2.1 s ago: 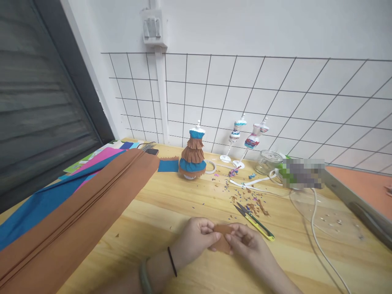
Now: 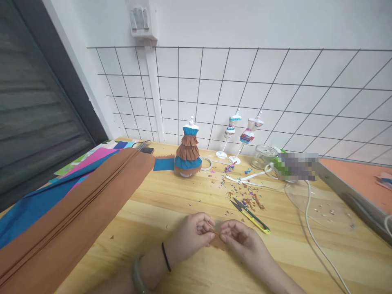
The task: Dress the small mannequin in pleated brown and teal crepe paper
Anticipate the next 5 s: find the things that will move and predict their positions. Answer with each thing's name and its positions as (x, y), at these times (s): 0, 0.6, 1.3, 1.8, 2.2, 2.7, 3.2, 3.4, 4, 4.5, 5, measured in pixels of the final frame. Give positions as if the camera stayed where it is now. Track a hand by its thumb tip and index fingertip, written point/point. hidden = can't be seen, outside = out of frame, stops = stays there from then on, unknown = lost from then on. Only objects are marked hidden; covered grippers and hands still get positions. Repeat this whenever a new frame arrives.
small brown crepe paper piece: (217, 238) (214, 237) (211, 237) (213, 230) (214, 222) (214, 221) (216, 223) (216, 223) (220, 220) stops
left hand: (218, 239)/(213, 229) (211, 231)/(215, 218) (212, 225)/(213, 214) (216, 222)/(212, 209) (220, 227)/(213, 234) (219, 226)/(212, 233) (220, 227)/(215, 233) (221, 229)/(214, 236) (221, 239)/(220, 232) (220, 231)/(219, 236) (221, 232)/(219, 237)
right hand: (220, 234)/(220, 232) (218, 236)/(215, 236) (219, 244)/(211, 240) (220, 243)/(215, 245) (222, 237)/(218, 237) (223, 235)/(218, 231) (222, 236)/(221, 236) (222, 235)/(221, 238) (223, 230)/(223, 232) stops

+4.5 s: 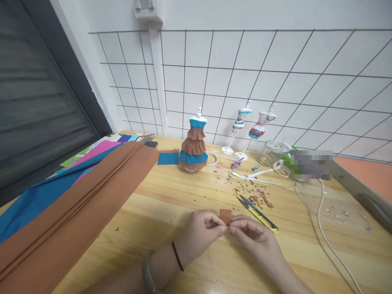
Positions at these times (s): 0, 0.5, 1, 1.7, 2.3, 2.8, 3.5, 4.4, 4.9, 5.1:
left hand: (227, 228)/(226, 233) (228, 229)/(225, 234) (226, 229)/(225, 233) (226, 234)/(224, 225) (228, 232)/(226, 226) (225, 230)/(225, 224) (224, 227)/(227, 223) (223, 226)/(226, 228) (225, 228)/(225, 230) (225, 228)/(224, 231)
right hand: (229, 229)/(229, 230) (229, 228)/(229, 229) (229, 227)/(230, 229) (228, 227)/(230, 228) (228, 227)/(229, 227) (227, 229)/(225, 225) (228, 227)/(223, 225) (228, 228)/(225, 228) stops

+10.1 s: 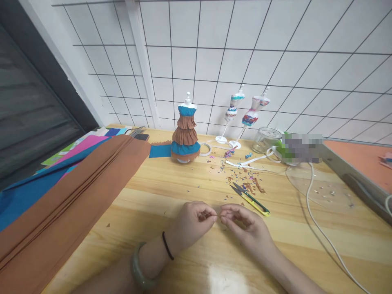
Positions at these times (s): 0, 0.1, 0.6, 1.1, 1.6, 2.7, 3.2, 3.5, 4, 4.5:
left hand: (214, 218)/(217, 222) (213, 217)/(217, 222) (214, 208)/(217, 221) (214, 213)/(215, 220) (220, 220)/(225, 222) (217, 219)/(217, 219) (214, 221)/(218, 210) (217, 221)/(217, 205) (222, 227)/(217, 204) (220, 220)/(216, 204)
right hand: (222, 219)/(221, 212) (222, 219)/(220, 211) (224, 214)/(223, 205) (224, 212)/(223, 205) (226, 214)/(221, 209) (223, 218)/(218, 223) (226, 219)/(219, 218) (226, 219)/(217, 216) (228, 218)/(220, 215) (226, 219)/(217, 215)

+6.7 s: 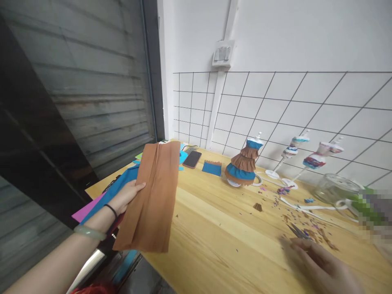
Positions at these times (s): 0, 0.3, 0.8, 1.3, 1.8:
long folded brown crepe paper sheet: (153, 194) (163, 201) (182, 219) (214, 221) (222, 223)
left hand: (150, 185)/(151, 183) (159, 192)/(165, 190) (169, 198)/(176, 193) (206, 232)/(217, 247) (234, 236)/(238, 230)
right hand: (293, 248)/(292, 247) (252, 249)/(246, 248) (203, 224)/(196, 231) (249, 222)/(247, 230) (273, 245)/(269, 232)

